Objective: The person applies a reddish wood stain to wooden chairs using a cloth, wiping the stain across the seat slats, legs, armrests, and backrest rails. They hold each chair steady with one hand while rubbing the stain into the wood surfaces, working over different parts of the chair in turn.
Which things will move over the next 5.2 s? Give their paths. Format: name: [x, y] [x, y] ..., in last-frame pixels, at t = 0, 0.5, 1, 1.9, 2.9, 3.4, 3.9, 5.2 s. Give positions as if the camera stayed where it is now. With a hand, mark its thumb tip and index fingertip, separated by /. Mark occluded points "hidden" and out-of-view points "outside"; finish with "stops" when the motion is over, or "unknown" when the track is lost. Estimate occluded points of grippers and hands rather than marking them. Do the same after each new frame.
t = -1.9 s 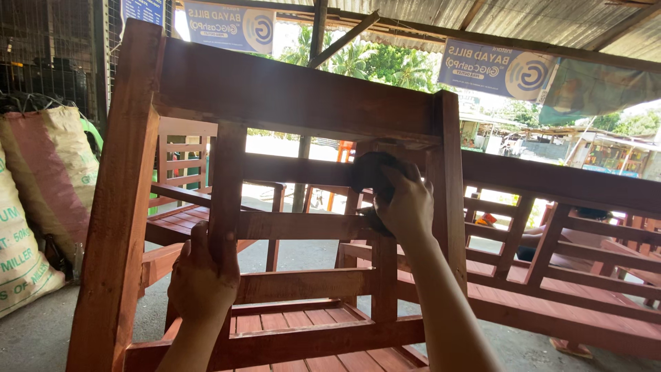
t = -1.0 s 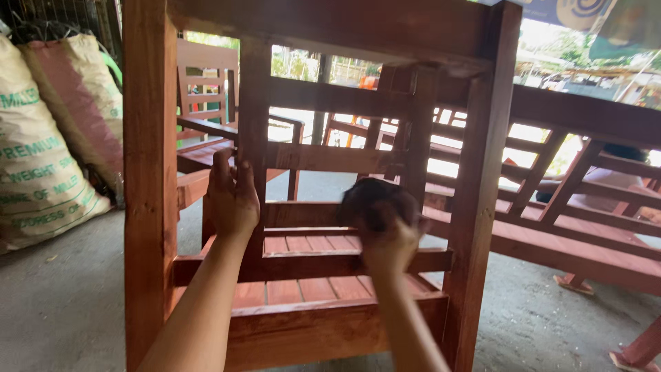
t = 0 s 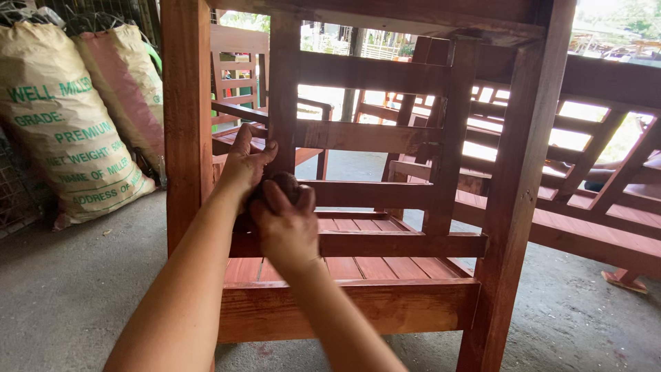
dark stain-soaked cloth: [277, 194] [432, 203] [323, 222] [324, 162] [299, 155] [398, 149] [384, 174] [376, 76]
left hand: [280, 141]/[270, 137] [281, 140]/[268, 125] [278, 145]/[268, 140] [270, 156]/[268, 150] [268, 154]/[263, 147] [257, 159]/[268, 151] [292, 169]/[266, 157] [298, 177]/[268, 154]
right hand: [266, 220]/[267, 210] [417, 201]/[424, 203] [322, 226]/[322, 211] [327, 156]/[332, 139] [294, 167]/[302, 159] [373, 151]/[383, 149] [370, 161]/[382, 146] [355, 80]/[366, 71]

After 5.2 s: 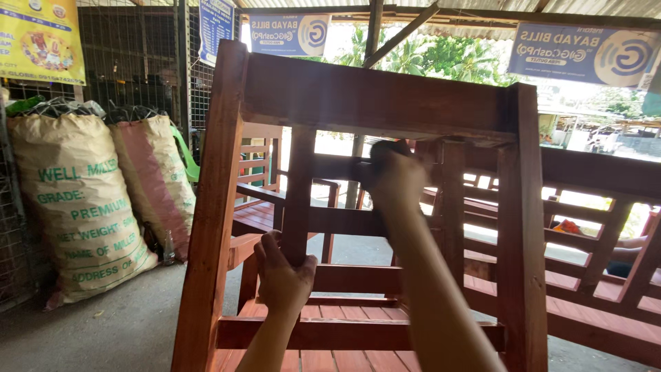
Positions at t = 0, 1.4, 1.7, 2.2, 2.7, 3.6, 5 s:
dark stain-soaked cloth: [384, 165] [319, 185] [278, 175] [295, 167] [285, 176] [249, 330] outside
left hand: [310, 257]/[282, 235] [298, 256]/[272, 234] [299, 254]/[271, 232] [300, 248]/[273, 230] [201, 289]/[175, 269] [205, 270]/[171, 244] [176, 264]/[147, 236]
right hand: [365, 168]/[375, 161] [298, 146]/[302, 136] [260, 143]/[264, 136] [282, 136]/[292, 131] [267, 134]/[281, 134] [226, 344]/[229, 324] [288, 360]/[294, 365]

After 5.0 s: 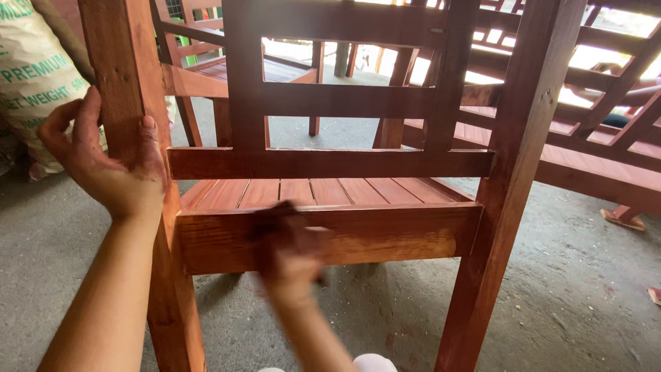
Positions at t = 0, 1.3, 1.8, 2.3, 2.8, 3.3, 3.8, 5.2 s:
dark stain-soaked cloth: [283, 238] [235, 251] [228, 220] [236, 247] [234, 250] [378, 257] [291, 245] [226, 210]
left hand: [148, 130]/[99, 96] [186, 211]/[168, 208] [187, 207]/[172, 202] [187, 206]/[171, 201] [185, 209]/[169, 206] [186, 211]/[170, 207] stops
right hand: [287, 217]/[294, 221] [214, 260]/[204, 239] [222, 229]/[214, 198] [234, 265]/[219, 237] [232, 279]/[213, 259] [367, 271]/[359, 263] [278, 256]/[269, 242] [214, 237]/[208, 201]

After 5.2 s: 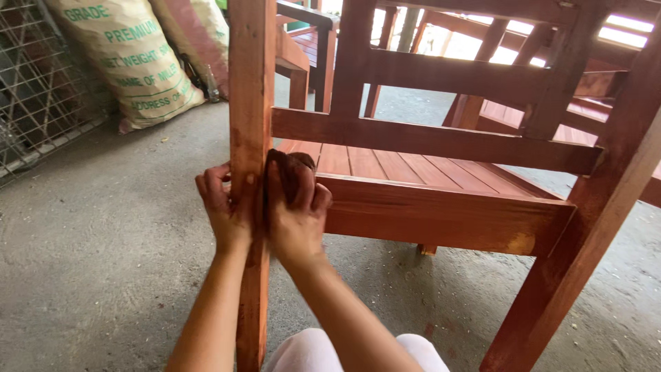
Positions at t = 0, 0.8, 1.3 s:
dark stain-soaked cloth: [289, 178] [292, 189] [379, 220]
right hand: [275, 202]/[275, 167] [280, 178]/[287, 167] [380, 193]/[374, 178]

